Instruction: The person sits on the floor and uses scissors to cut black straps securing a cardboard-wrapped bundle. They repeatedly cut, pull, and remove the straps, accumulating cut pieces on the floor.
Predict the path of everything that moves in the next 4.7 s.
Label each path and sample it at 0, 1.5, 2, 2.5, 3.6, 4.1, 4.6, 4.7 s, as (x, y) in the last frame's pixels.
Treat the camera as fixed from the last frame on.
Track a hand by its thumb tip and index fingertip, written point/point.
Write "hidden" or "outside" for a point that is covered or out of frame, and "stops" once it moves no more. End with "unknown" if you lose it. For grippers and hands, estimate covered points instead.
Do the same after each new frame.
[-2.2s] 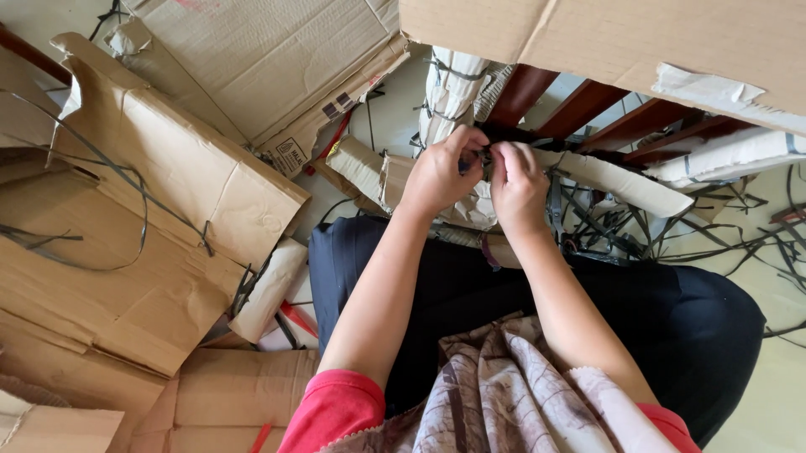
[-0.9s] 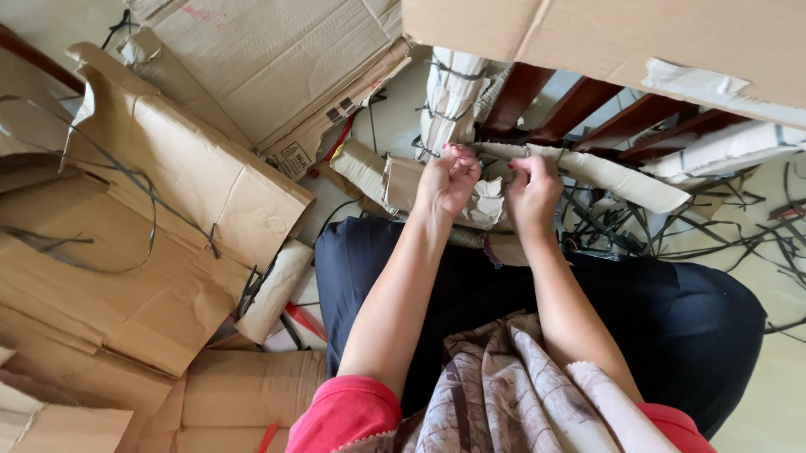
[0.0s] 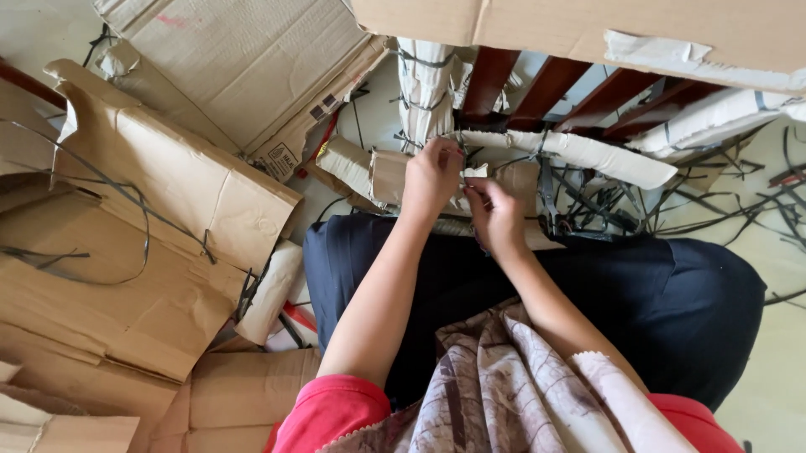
black-handled scissors: (587, 208) (540, 245) (488, 195) (490, 222) (562, 207) stops
long black plastic strap: (462, 176) (454, 155) (440, 163) (434, 166) (625, 244) (616, 248) (594, 231) (591, 231)
left hand: (455, 155)/(456, 149) (434, 148)/(450, 155) (439, 154)/(449, 167) (436, 158)/(440, 155) (607, 281)/(614, 279) (591, 259)/(591, 255) (598, 234)/(599, 223) (590, 221)/(599, 214)
right hand: (465, 186)/(465, 177) (557, 278)/(542, 275) (499, 224)/(512, 233) (507, 259)/(514, 252) (634, 214)/(617, 214) (623, 254)/(620, 230) (606, 245)/(602, 251) (614, 250)/(608, 256)

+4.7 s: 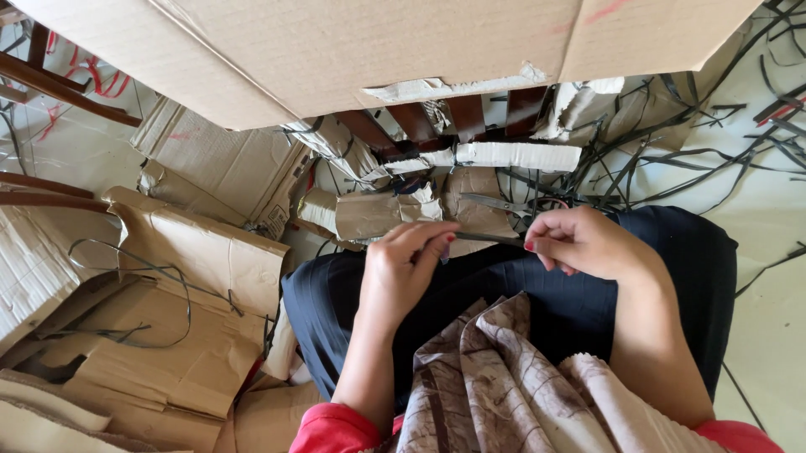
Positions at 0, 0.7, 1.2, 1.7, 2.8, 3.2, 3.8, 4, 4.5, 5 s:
long black plastic strap: (486, 238) (569, 201) (565, 199) (534, 196) (533, 150) (551, 153) (557, 178) (556, 188) (548, 184) (541, 201)
left hand: (454, 235)/(461, 227) (412, 227)/(420, 230) (425, 244)/(440, 249) (436, 258)/(451, 260) (459, 271)/(474, 270) (455, 268)/(470, 266) (457, 267)/(471, 263) (455, 264)/(467, 252) (471, 180)/(451, 168) (495, 199)/(496, 222)
right hand: (536, 247)/(532, 254) (576, 243)/(569, 236) (564, 253)/(561, 248) (534, 241)/(531, 238) (545, 142)/(543, 144) (563, 149)/(546, 134) (555, 152)/(543, 144) (540, 149)/(534, 134) (532, 151)/(530, 144) (533, 162)/(534, 148)

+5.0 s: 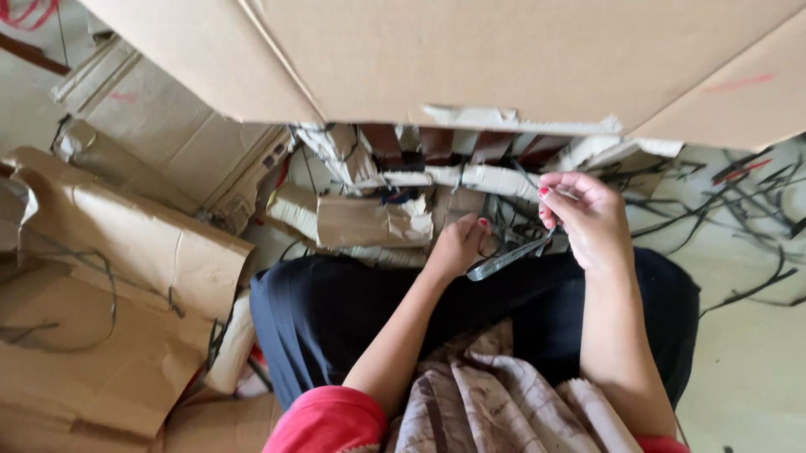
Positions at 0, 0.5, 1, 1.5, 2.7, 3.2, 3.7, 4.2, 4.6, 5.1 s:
long black plastic strap: (544, 233) (510, 237) (517, 210) (515, 214) (527, 226) (511, 227) (492, 238) (498, 238) (496, 212) (502, 201)
left hand: (488, 221)/(486, 244) (494, 252)/(494, 247) (515, 216)/(514, 215) (499, 242)/(518, 216) (510, 166)/(503, 175) (520, 173)/(515, 184) (515, 181)/(510, 192) (508, 179)/(512, 187) (498, 202)/(492, 189) (510, 186)/(507, 163)
right hand: (541, 194)/(543, 179) (514, 233)/(522, 208) (523, 198)/(515, 199) (528, 216)/(522, 224) (529, 237)/(517, 231) (501, 243)/(492, 241) (567, 221)/(556, 206) (544, 165)/(542, 176) (539, 167)/(542, 171) (534, 190)/(553, 166)

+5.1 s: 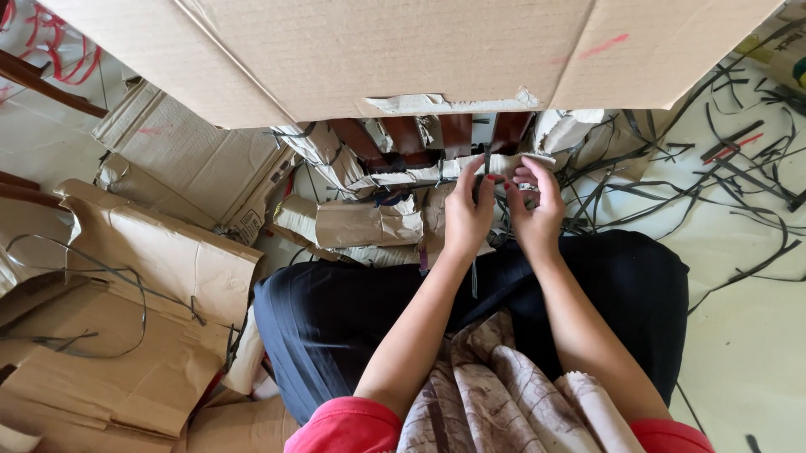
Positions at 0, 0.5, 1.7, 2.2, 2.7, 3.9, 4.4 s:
long black plastic strap: (481, 195) (481, 188) (481, 195) (468, 199) (517, 203) (503, 238) (515, 226)
left hand: (486, 180)/(483, 159) (491, 158)/(487, 131) (519, 158)/(510, 142) (469, 199)/(481, 192) (509, 215)/(524, 182) (515, 167)/(534, 179) (523, 157)/(534, 182)
right hand: (513, 183)/(527, 158) (509, 175)/(529, 140) (549, 147)/(549, 157) (545, 142)/(539, 140) (558, 199)/(563, 218) (489, 353)/(485, 334) (499, 201)/(501, 201)

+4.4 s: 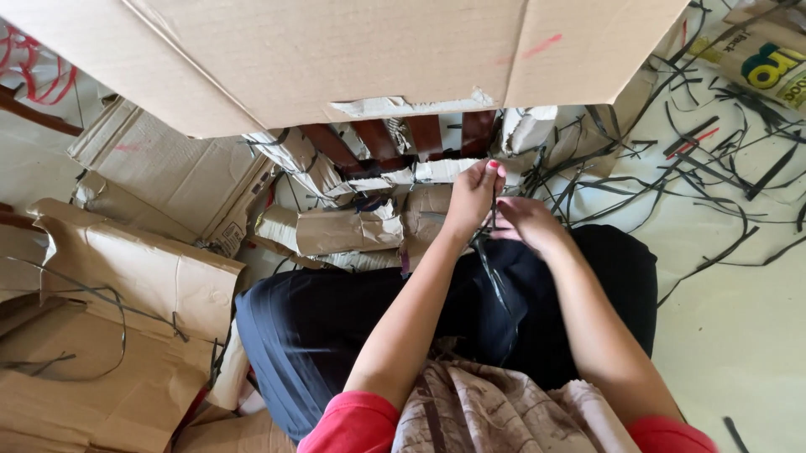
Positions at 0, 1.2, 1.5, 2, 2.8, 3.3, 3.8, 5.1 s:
long black plastic strap: (491, 226) (486, 240) (491, 216) (479, 221) (483, 203) (487, 200) (489, 195) (517, 224)
left hand: (493, 159)/(506, 182) (500, 196)/(500, 197) (494, 203)/(495, 207) (477, 178)/(488, 199) (478, 193)/(480, 203) (487, 196)/(497, 194) (491, 162)/(495, 172) (495, 172)/(490, 177)
right hand: (475, 203)/(478, 203) (489, 173)/(482, 182) (485, 176)/(481, 177) (519, 149)/(491, 176) (493, 154)/(485, 153) (496, 170)/(494, 154) (497, 176)/(491, 166) (509, 184)/(502, 191)

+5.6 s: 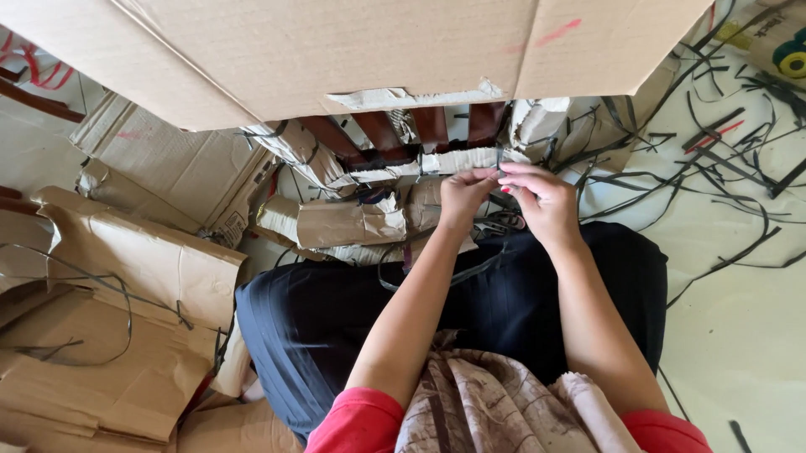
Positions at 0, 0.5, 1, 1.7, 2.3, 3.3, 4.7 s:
long black plastic strap: (502, 220) (490, 214) (485, 215) (486, 213) (489, 211) (476, 173) (496, 173)
left hand: (502, 174)/(495, 170) (498, 177)/(500, 182) (496, 185)/(493, 183) (496, 176)/(496, 179) (482, 173)/(486, 173) (443, 173)/(450, 177) (499, 177)/(488, 171)
right hand: (501, 179)/(500, 181) (490, 176)/(493, 173) (501, 166)/(505, 161) (514, 166)/(506, 167) (549, 153)/(542, 169) (559, 147)/(551, 166) (509, 179)/(509, 173)

